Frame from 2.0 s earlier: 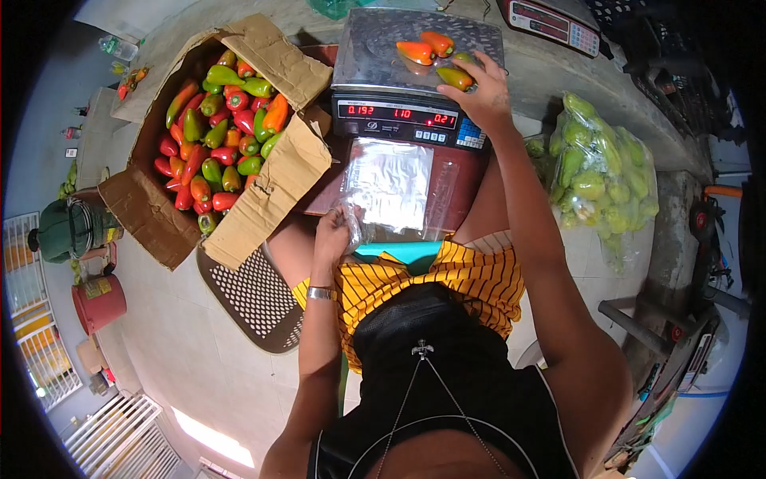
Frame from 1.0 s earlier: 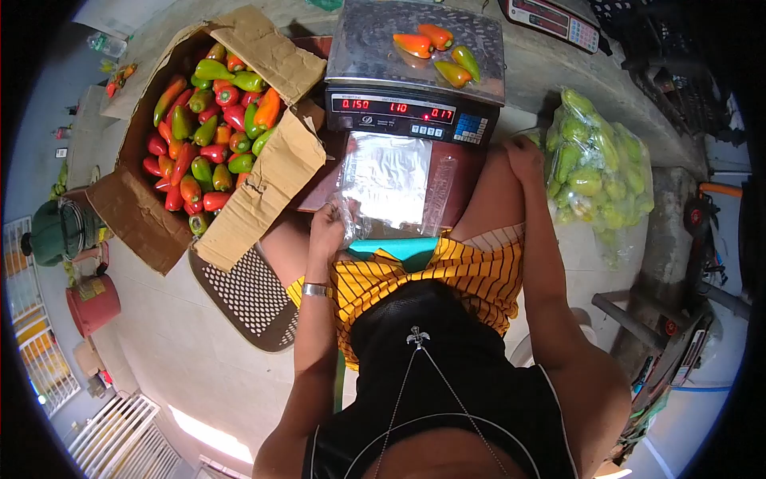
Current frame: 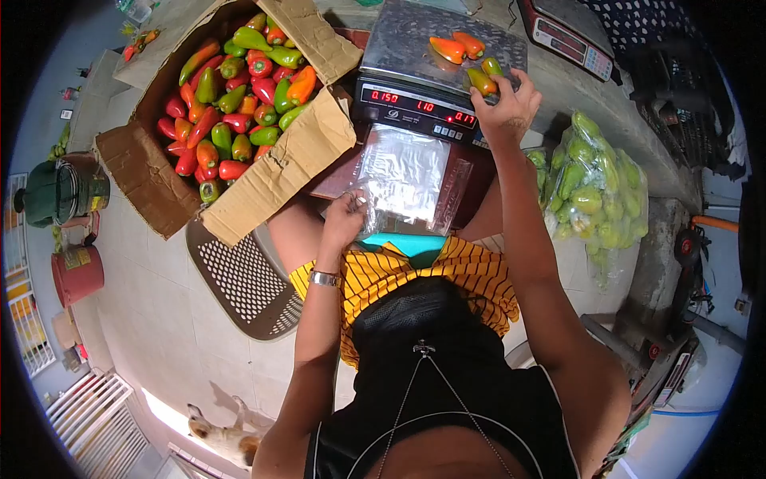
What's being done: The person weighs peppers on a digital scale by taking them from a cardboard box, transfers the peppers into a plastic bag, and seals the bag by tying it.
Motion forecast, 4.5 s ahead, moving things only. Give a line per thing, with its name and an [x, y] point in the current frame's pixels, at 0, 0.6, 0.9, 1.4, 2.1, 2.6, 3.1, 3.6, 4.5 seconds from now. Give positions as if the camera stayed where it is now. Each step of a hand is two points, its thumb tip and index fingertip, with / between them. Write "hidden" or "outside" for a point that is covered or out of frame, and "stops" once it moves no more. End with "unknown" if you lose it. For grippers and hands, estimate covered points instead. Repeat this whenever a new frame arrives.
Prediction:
yellow-green pepper: [481, 81] [334, 99] [251, 125] stops
plump olive-green pepper: [207, 85] [207, 85] [207, 85] [207, 85] [207, 85] [207, 85] [207, 85] [296, 66] [475, 73]
right hand: [475, 89]/[495, 76] [255, 103]/[268, 76] [277, 86]/[275, 71] [279, 68]/[283, 60] [281, 68]/[285, 58] [264, 72]/[275, 52] [249, 99]/[257, 65] [212, 94]/[198, 85] [469, 85]/[484, 74]

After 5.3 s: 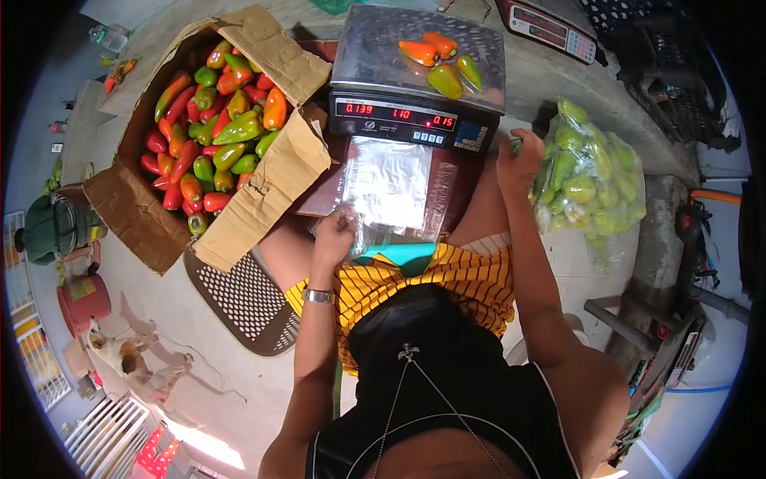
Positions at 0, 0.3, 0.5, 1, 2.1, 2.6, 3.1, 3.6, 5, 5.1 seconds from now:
slim green pepper: [469, 72] [469, 72] [469, 72] [469, 72] [469, 72] [469, 72] [469, 72] [471, 66] [539, 139] [543, 141]
long orange-green pepper: [171, 93] [171, 93] [171, 93] [171, 93] [182, 78] [385, 60] [401, 62] stops
right hand: [507, 135]/[514, 130] [498, 135]/[504, 129] [494, 133]/[501, 129] [477, 70]/[491, 59] [168, 113]/[160, 109] [382, 77]/[397, 66] [401, 81]/[412, 70] [466, 68]/[487, 66] [531, 126]/[538, 132] [535, 127]/[539, 134]

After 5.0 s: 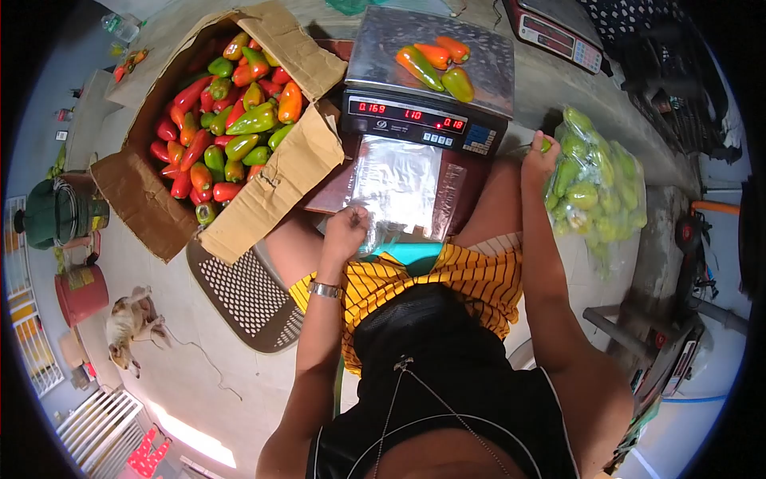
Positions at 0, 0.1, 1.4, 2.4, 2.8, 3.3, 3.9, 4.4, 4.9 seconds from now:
small orange pepper: [452, 48] [452, 48] [452, 48] [452, 48] [452, 48] [472, 17] [257, 91] hidden hidden
slim green pepper: [545, 145] [549, 147] [254, 97] [254, 97] [254, 97] [254, 97] hidden hidden hidden
pointed light green pepper: [254, 119] [254, 119] [497, 78] [487, 78] stops
right hand: [538, 132]/[545, 138] [542, 133]/[545, 139] [491, 84]/[506, 74] [504, 76]/[509, 76] [492, 67]/[501, 64] [474, 12]/[478, 11] [249, 97]/[250, 76] [260, 118]/[261, 106] [268, 117]/[263, 95]

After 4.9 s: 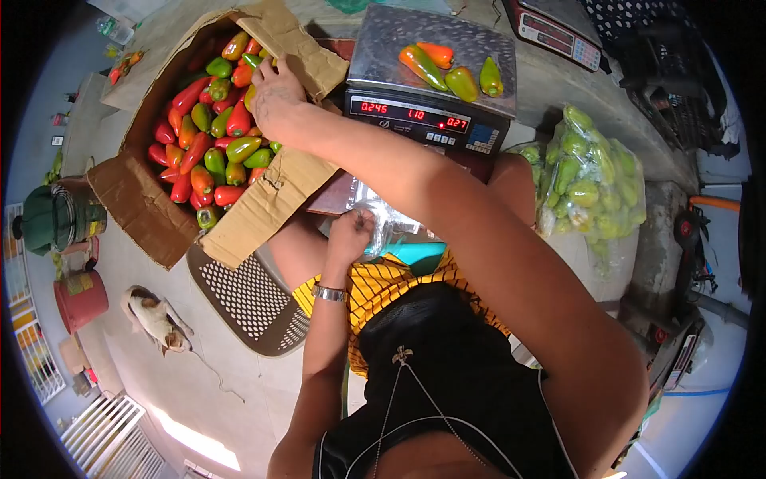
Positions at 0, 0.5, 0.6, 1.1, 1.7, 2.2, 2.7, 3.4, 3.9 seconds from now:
right hand: [269, 119]/[263, 95] [248, 141]/[261, 103] stops

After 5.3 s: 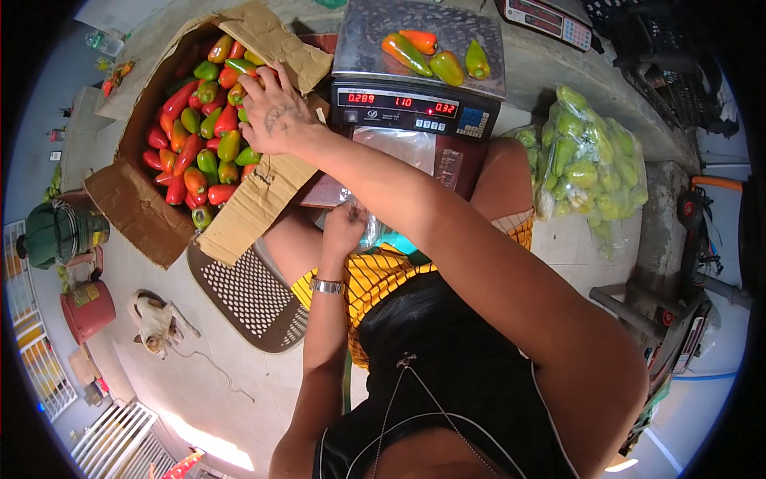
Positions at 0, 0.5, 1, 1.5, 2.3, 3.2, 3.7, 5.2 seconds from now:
orange pepper: [420, 41] [420, 41] [420, 41] [420, 41] [420, 41] [420, 41] [420, 41] [455, 158]
plump olive-green pepper: [446, 67] [446, 67] [446, 67] [446, 67] [446, 67] [447, 67] [413, 118] [371, 165]
long orange-green pepper: [406, 53] [406, 53] [406, 53] [406, 53] [406, 53] [406, 53] [406, 53] [436, 156]
pointed light green pepper: [476, 60] [476, 60] [476, 60] [476, 60] [476, 60] [475, 56] [431, 95] [381, 143]
small dark green pepper: [244, 114] [256, 91] [504, 60] [516, 81] [406, 164] stops
right hand: [245, 130]/[254, 105] [240, 107]/[259, 75] [504, 34]/[502, 41] [491, 70]/[504, 80] [401, 178]/[407, 151] [445, 84]/[461, 62] [422, 143]/[432, 116] [436, 173]/[444, 144]

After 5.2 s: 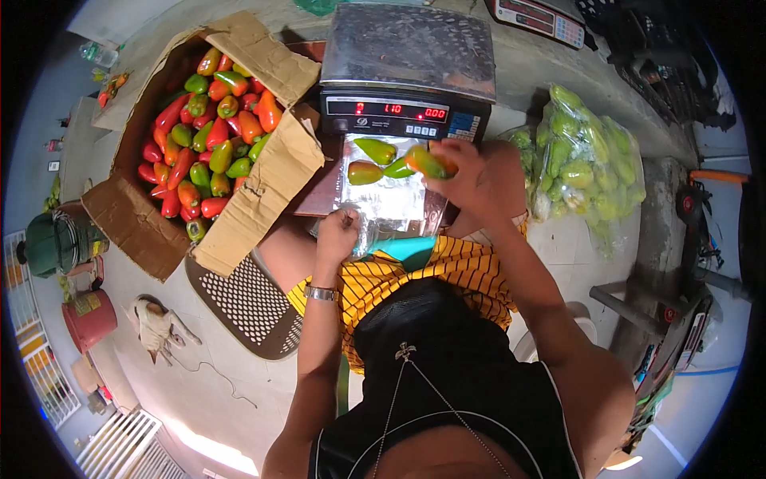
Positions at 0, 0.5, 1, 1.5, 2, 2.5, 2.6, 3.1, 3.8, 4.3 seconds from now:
orange pepper: [445, 164] [436, 152] [447, 165] [447, 165] [447, 165] [447, 165] [447, 165] [442, 155] [419, 29] [426, 43]
long orange-green pepper: [426, 163] [428, 173] [437, 181] [437, 181] [437, 181] [437, 181] [437, 181] [429, 176] [405, 45] [407, 49]
right hand: [427, 180]/[434, 150] [428, 190]/[434, 159] [541, 268]/[562, 242] outside outside [489, 123]/[473, 117] [433, 154]/[439, 136] [427, 192]/[432, 166] [404, 60]/[413, 34] [408, 61]/[418, 34]

